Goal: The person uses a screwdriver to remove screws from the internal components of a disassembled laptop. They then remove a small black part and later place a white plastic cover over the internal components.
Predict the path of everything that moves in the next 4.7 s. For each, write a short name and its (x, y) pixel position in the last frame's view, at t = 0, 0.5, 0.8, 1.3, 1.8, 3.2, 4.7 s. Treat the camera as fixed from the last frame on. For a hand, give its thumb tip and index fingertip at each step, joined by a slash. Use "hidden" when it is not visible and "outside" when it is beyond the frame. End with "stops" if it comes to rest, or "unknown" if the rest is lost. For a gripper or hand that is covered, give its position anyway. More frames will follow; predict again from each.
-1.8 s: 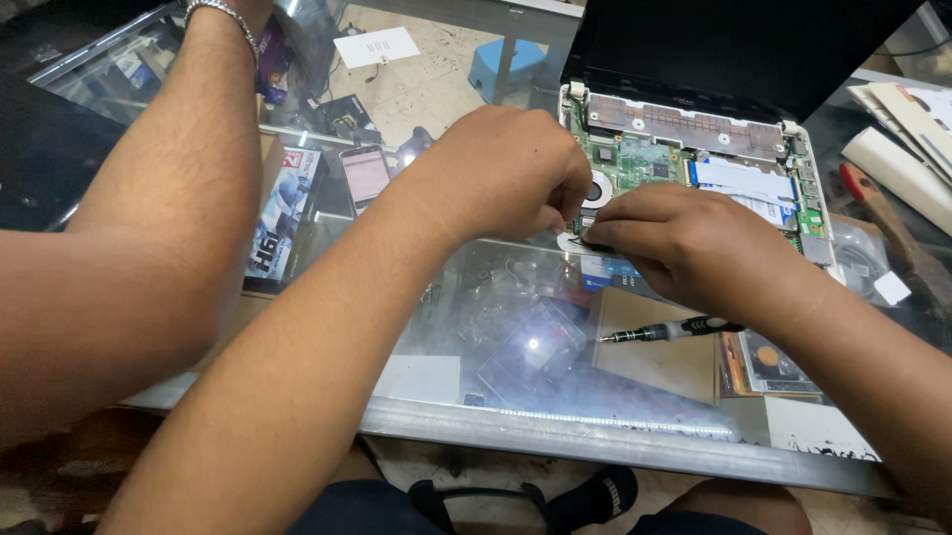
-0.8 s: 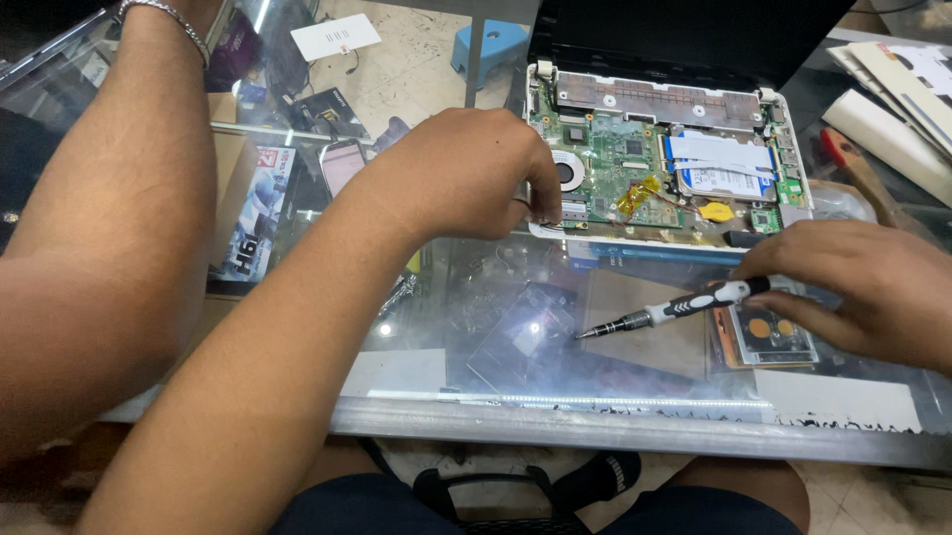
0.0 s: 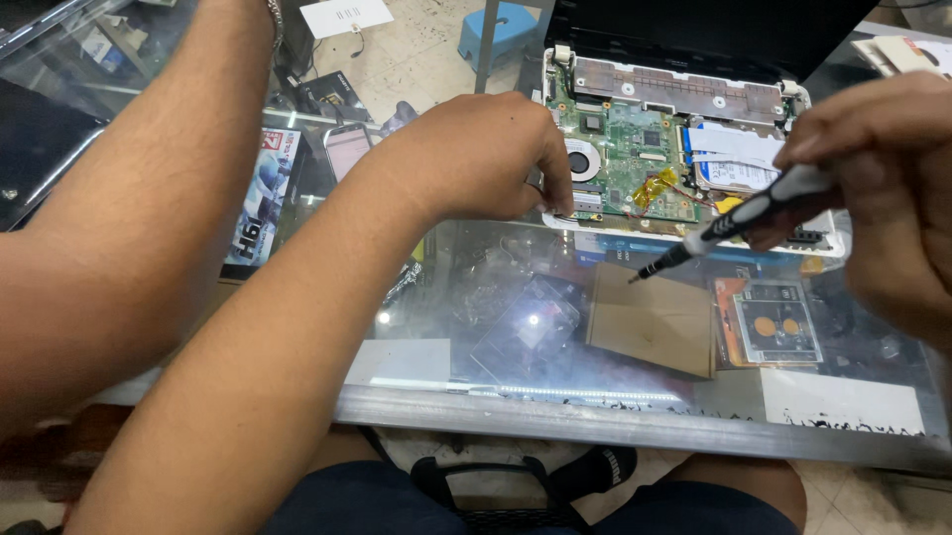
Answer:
black and white screwdriver: (744, 217) (710, 135) (705, 153) (684, 162) (688, 158) (612, 140) hidden
open white laptop: (681, 89) (681, 89) (681, 89) (681, 89) (681, 89) (681, 89) (707, 82)
left hand: (527, 203)/(558, 217) (535, 210)/(565, 216) (539, 207)/(565, 214) (537, 204)/(566, 214) (537, 205)/(567, 212) (540, 207)/(567, 197) (564, 211)/(532, 166)
right hand: (852, 152)/(819, 134) (758, 98)/(796, 68) (740, 125)/(781, 102) (720, 135)/(764, 116) (726, 147)/(753, 119) (628, 132)/(576, 115) (598, 152)/(587, 111)

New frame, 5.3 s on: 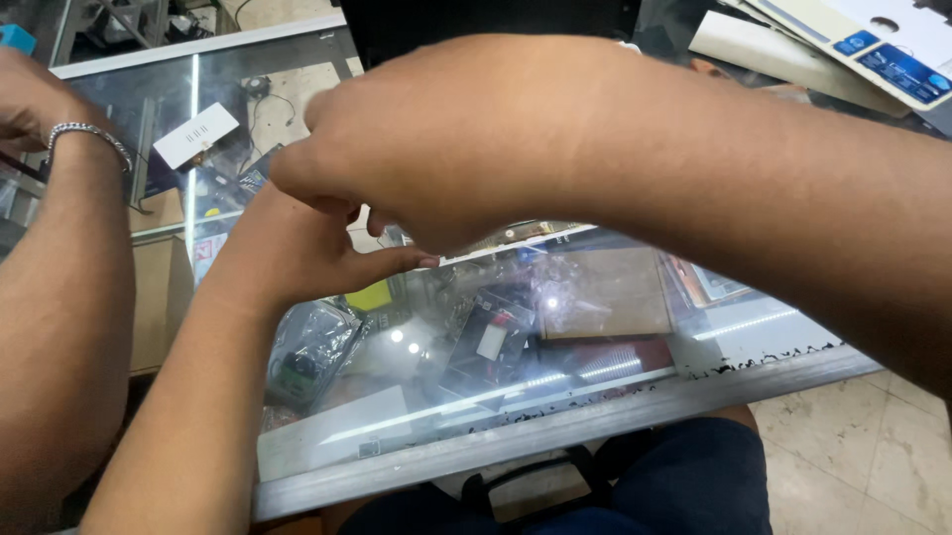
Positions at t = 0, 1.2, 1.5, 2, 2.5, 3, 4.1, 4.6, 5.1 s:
black and white screwdriver: hidden hidden hidden (753, 32) outside (764, 16) outside (685, 40) (785, 28)
open white laptop: (498, 59) (519, 81) (538, 84) (538, 84) (543, 83) (532, 78) (513, 59) stops
small black part: hidden hidden (333, 255) (333, 255) (333, 255) (333, 255) (333, 255) (352, 241) (438, 188)
left hand: (429, 265)/(373, 239) (374, 262)/(382, 192) (333, 241)/(371, 159) (367, 188)/(363, 90) (398, 62)/(354, 14) (371, 72)/(358, 14) (343, 258)/(355, 218) (348, 238)/(348, 220) (451, 183)/(453, 141)
right hand: (420, 241)/(353, 212) (389, 229)/(363, 229) (409, 214)/(373, 225) (739, 21)/outside outside outside outside (697, 23)/outside (774, 45)/outside

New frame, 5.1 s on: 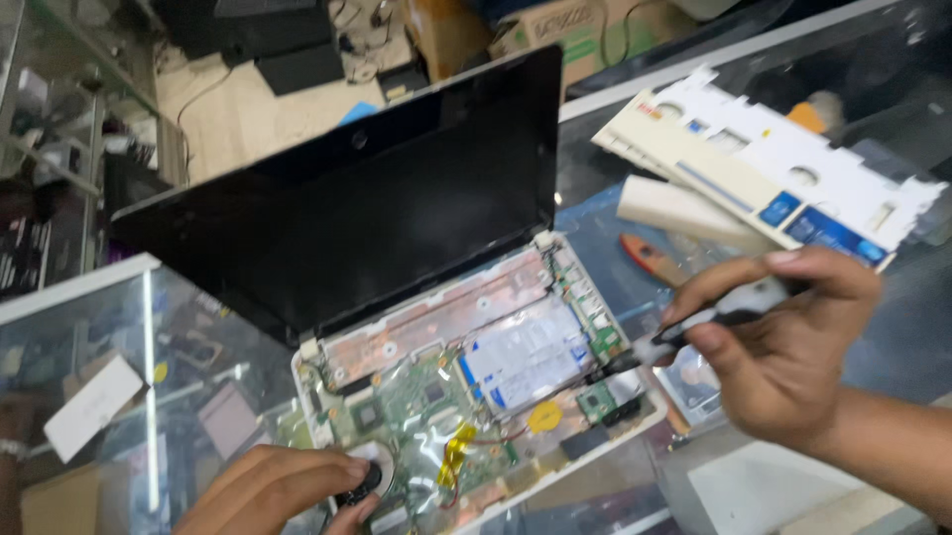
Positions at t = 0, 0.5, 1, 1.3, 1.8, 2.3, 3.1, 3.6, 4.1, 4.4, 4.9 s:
black and white screwdriver: (714, 317) (702, 365) (751, 407) (714, 468) (695, 433) (700, 447) (707, 496) (668, 462) (681, 518) outside outside
small black part: (364, 481) (574, 501) (599, 494) (596, 512) (617, 499) (619, 509) (617, 504) (625, 527) hidden hidden hidden
left hand: (374, 502)/(368, 462) (590, 529)/(586, 479) (599, 508)/(600, 474) (605, 519)/(607, 493) (598, 506)/(592, 475) (606, 516)/(592, 486) (607, 508)/(595, 497) (613, 531)/(611, 500) outside outside outside/(615, 529)
right hand: (705, 328)/(779, 275) (722, 371)/(774, 291) (719, 448)/(682, 435) (669, 515)/(669, 468) (642, 511)/(617, 459) (649, 514)/(620, 472) (656, 524)/(636, 468) outside/(637, 507) outside/(653, 528) outside/(641, 512) outside/(664, 514)

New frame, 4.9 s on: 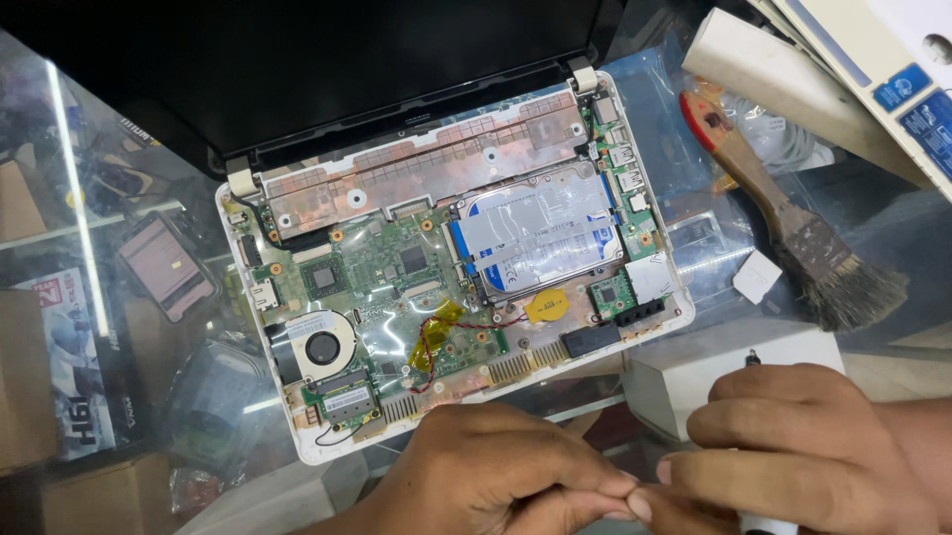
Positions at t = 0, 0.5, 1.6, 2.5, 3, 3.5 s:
black and white screwdriver: (763, 498) (774, 495) (804, 473) (809, 473) (814, 366) (895, 222)
left hand: (618, 492)/(629, 480) (617, 497)/(629, 480) (612, 479)/(620, 466) outside/(618, 413) outside/(60, 33) (42, 99)/(51, 119)
right hand: (710, 518)/(676, 457) (644, 508)/(685, 451) (841, 503)/(861, 433) (895, 512)/(775, 431) (782, 405)/(767, 339) outside/(894, 173)

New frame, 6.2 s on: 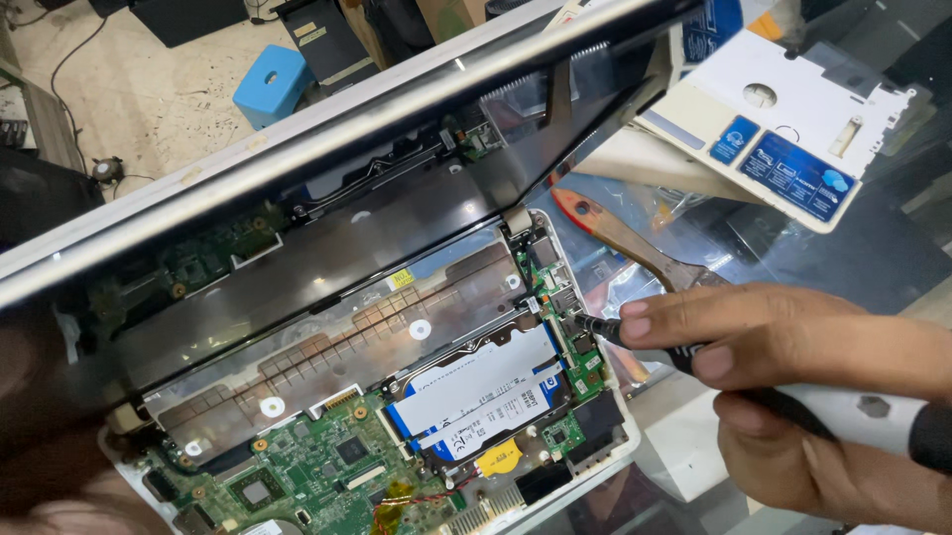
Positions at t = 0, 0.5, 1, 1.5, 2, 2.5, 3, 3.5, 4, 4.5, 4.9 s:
black and white screwdriver: (773, 394) (753, 384) (801, 414) (769, 400) (730, 372) (687, 342) outside (708, 496) (735, 487) outside outside
open white laptop: hidden hidden (376, 351) (374, 369) (361, 332) (321, 306) (312, 357) (316, 310) (319, 304) stops
right hand: (744, 397)/(694, 355) (730, 384)/(677, 340) (790, 432)/(742, 395) (742, 405)/(720, 385) (696, 351)/(669, 341) (655, 350)/(793, 336) (716, 445)/outside (751, 445)/(822, 512) (681, 434)/(927, 530) outside outside

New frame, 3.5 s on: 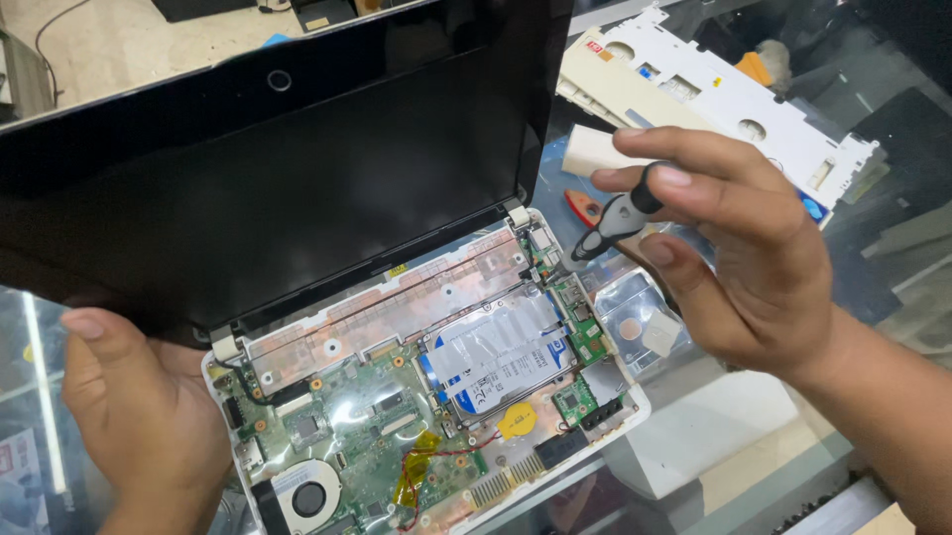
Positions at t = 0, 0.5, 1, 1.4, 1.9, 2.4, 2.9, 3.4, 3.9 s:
black and white screwdriver: (614, 223) (637, 229) (655, 349) (680, 405) (750, 390) (713, 354) (739, 357) stops
white plastic laptop cover with blue stickers: (714, 119) (714, 119) (714, 119) (714, 119) (714, 119) (714, 119) (714, 119) (706, 114) (789, 116)
left hand: (80, 317)/(165, 301) (74, 314)/(171, 281) (244, 518)/outside (530, 533)/(529, 518) outside outside/(564, 520) (578, 513)/(551, 508) outside outside
right hand: (658, 234)/(667, 195) (622, 256)/(725, 191) (663, 358)/(729, 280) (684, 409)/(696, 323) (738, 414)/(748, 357) (695, 345)/(661, 300) (707, 272)/(688, 206) (704, 216)/(738, 49) (795, 214)/(851, 30)

